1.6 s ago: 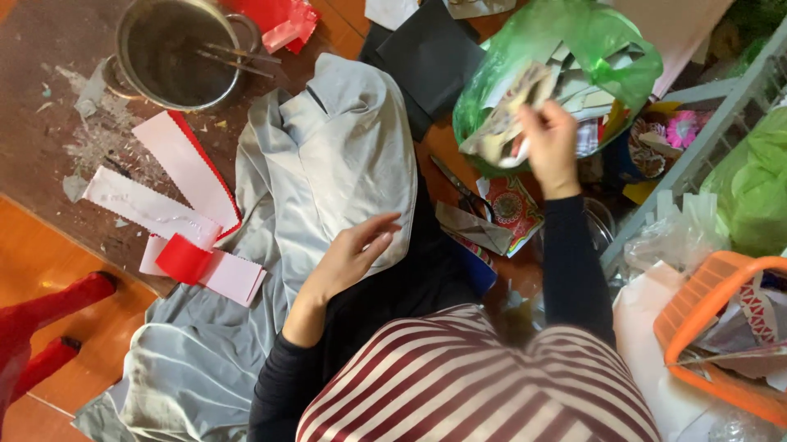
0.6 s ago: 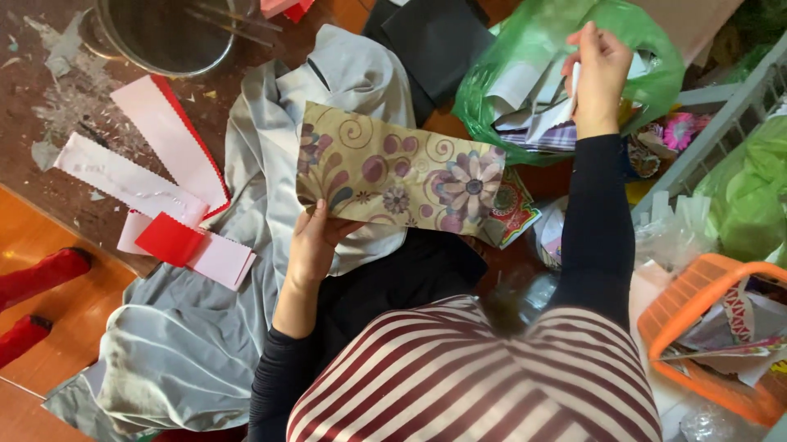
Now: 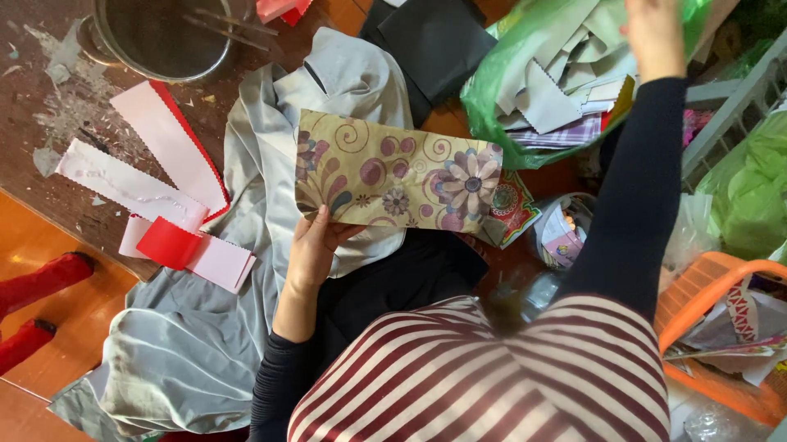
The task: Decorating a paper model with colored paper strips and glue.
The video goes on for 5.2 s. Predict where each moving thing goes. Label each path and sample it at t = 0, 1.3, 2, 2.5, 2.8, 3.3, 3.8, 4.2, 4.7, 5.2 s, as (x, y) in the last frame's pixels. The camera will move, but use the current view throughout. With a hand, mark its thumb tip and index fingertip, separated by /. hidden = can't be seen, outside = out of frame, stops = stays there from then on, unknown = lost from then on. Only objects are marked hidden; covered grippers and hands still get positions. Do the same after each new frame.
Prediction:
floral patterned paper: (397, 173) (403, 162) (369, 142) (354, 158) (348, 165) (352, 166) (335, 164) (343, 165) (349, 156) (361, 166)
floral sheet with large purple flower: hidden hidden hidden hidden hidden hidden (430, 182) (565, 106) (587, 66) (589, 61)
green plastic bag of scraps: (578, 80) (581, 59) stops
left hand: (322, 207)/(343, 197) (356, 210)/(372, 207) (335, 206)/(324, 174) (313, 202)/(296, 163) (306, 205)/(274, 167) (252, 200)/(259, 165) (226, 214)/(233, 176) (256, 205)/(232, 175) (245, 210)/(255, 179) (292, 207)/(280, 195)
right hand: outside (370, 214)/(380, 208) (352, 203)/(332, 193) (353, 229)/(338, 208) (383, 185)/(379, 153) (450, 166)/(438, 141) (474, 153)/(468, 159) (659, 143)/(654, 140) (659, 107)/(673, 95) (385, 130)/(369, 107)

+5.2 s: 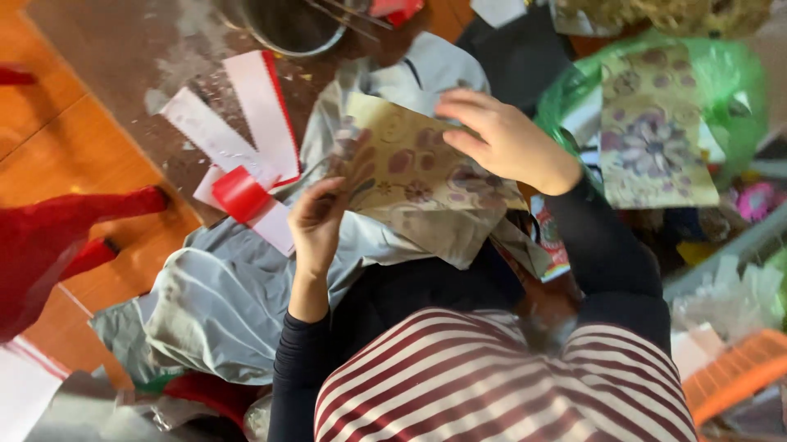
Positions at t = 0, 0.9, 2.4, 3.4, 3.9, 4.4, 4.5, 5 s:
floral patterned paper: (418, 169) (286, 108) (269, 176) (305, 211) (278, 196) (281, 196) (280, 196) (291, 213)
left hand: (342, 195)/(335, 181) (228, 159)/(126, 128) (254, 215)/(247, 194) (275, 239)/(235, 207) (270, 228)/(234, 206) (267, 219)/(240, 207) (262, 225)/(238, 209) (272, 234)/(264, 219)
right hand: (452, 140)/(441, 118) (336, 163)/(328, 156) (302, 173)/(294, 167) (326, 151)/(313, 163) (299, 175)/(294, 171) (302, 180)/(291, 174) (302, 180)/(289, 173) (307, 197)/(295, 189)

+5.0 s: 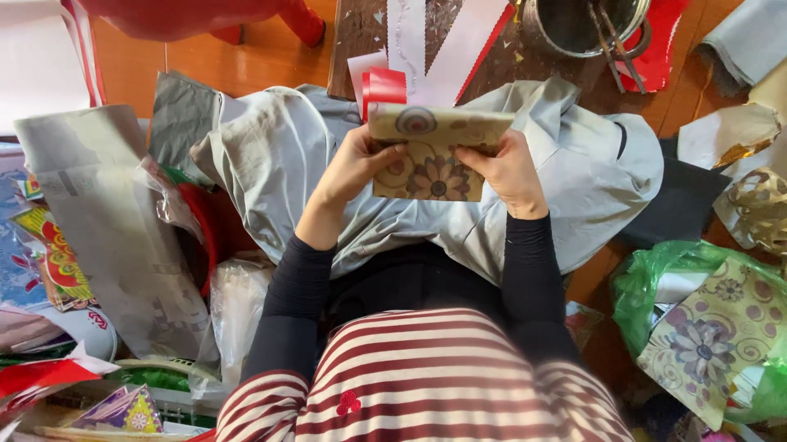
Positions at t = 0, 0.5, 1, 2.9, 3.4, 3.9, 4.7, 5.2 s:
floral patterned paper: (433, 150) (435, 185) (434, 115) (410, 33) (411, 44) (412, 48) (373, 45) (376, 41)
black-handled pinking shears: hidden hidden hidden hidden hidden hidden (463, 170) (448, 179)
left hand: (402, 151)/(407, 133) (382, 179)/(401, 171) (413, 137)/(423, 111) (389, 47)/(398, 40) (387, 53)/(396, 52) (390, 59)/(397, 52) (350, 62)/(362, 52) (355, 59)/(364, 51)
right hand: (459, 152)/(455, 136) (474, 177)/(461, 170) (474, 137)/(467, 134) unknown

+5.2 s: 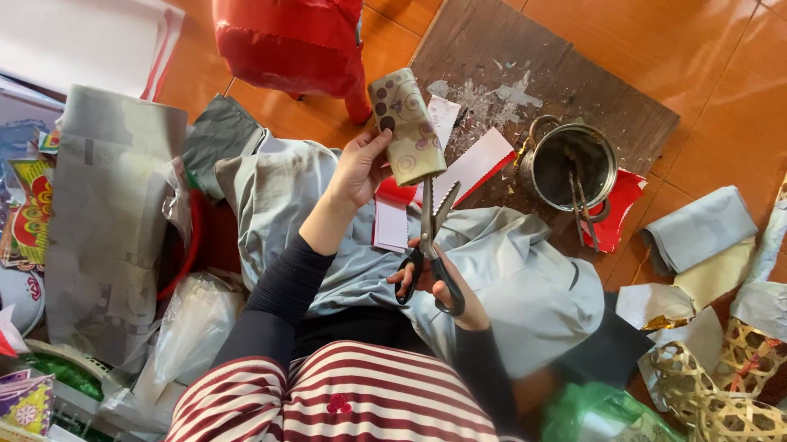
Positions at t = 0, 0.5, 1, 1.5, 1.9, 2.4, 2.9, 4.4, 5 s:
floral patterned paper: (407, 126) (418, 151) (438, 172) (442, 205) (442, 218) (461, 213) (526, 279) hidden (531, 280)
black-handled pinking shears: (430, 249) (442, 246) (453, 243) (467, 257) (481, 239) (644, 345) hidden (570, 415) (570, 415)
left hand: (387, 132)/(395, 129) (405, 156)/(411, 151) (425, 172)/(428, 170) (433, 199)/(441, 193) (433, 215)/(440, 211) (447, 214)/(458, 206) (496, 265)/(526, 270) (478, 386)/(476, 383) (511, 257)/(520, 248)
right hand: (442, 289)/(410, 242) (464, 287)/(420, 241) (461, 277)/(429, 235) (476, 275)/(439, 239) (486, 266)/(445, 233) (590, 336)/(621, 345) (574, 387)/(576, 382) outside (553, 285)/(548, 283)

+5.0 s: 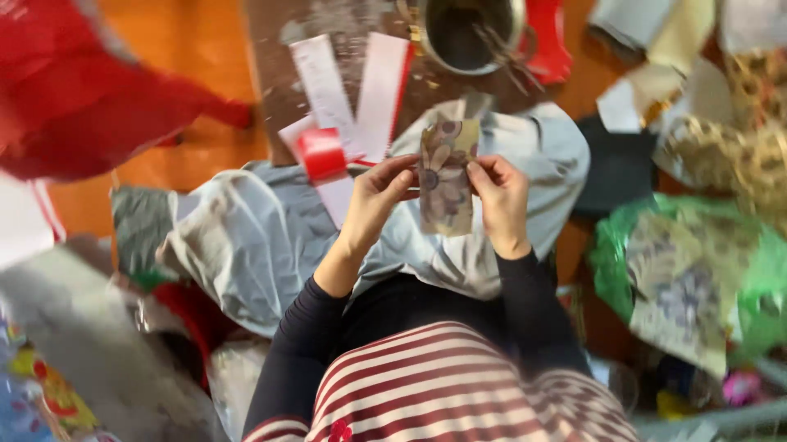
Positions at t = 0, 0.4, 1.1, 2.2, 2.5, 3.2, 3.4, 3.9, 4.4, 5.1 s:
floral patterned paper: (448, 177) (411, 177) (357, 162) (348, 159) (356, 163) (343, 147) (328, 145) (353, 156) (339, 154) (332, 161)
small floral paper piece: hidden hidden (414, 82) (405, 63) stops
wooden glue stick: (502, 59) (502, 59) (502, 59) (434, 68) (431, 59) (381, 163) (383, 169) (389, 191) (416, 173) (379, 181)
left hand: (409, 172)/(418, 156) (392, 178)/(391, 167) (340, 177)/(344, 170) (338, 165)/(337, 147) (337, 160)/(347, 149) (326, 155)/(310, 128) (313, 156)/(305, 131) (335, 172)/(317, 128) (322, 167)/(309, 129) (294, 157)/(315, 136)
right hand: (472, 165)/(467, 167) (430, 163)/(433, 160) (412, 105)/(409, 93) (442, 105)/(440, 94) (445, 98)/(432, 105) (416, 206)/(405, 194) (415, 207)/(405, 194) (404, 207)/(390, 194) (424, 188)/(413, 171) (409, 211)/(398, 195)

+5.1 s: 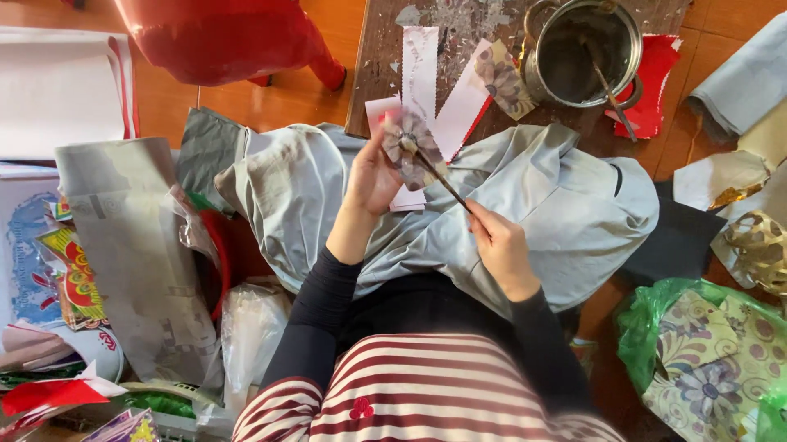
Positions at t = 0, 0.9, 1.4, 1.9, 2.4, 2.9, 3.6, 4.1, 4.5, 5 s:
floral patterned paper: (412, 147) (395, 130) (399, 122) (392, 136) (320, 35) outside outside hidden hidden hidden
wooden glue stick: (443, 182) (475, 172) (605, 82) (580, 77) stops
left hand: (379, 131)/(406, 118) (364, 123)/(395, 104) (362, 112)/(396, 98) (362, 119)/(399, 116) (321, 93)/(312, 57) outside outside outside outside outside
right hand: (471, 219)/(467, 201) (492, 216)/(487, 199) (587, 136)/(601, 109) (404, 160)/(392, 151) outside outside outside outside outside (426, 66)/(421, 58)

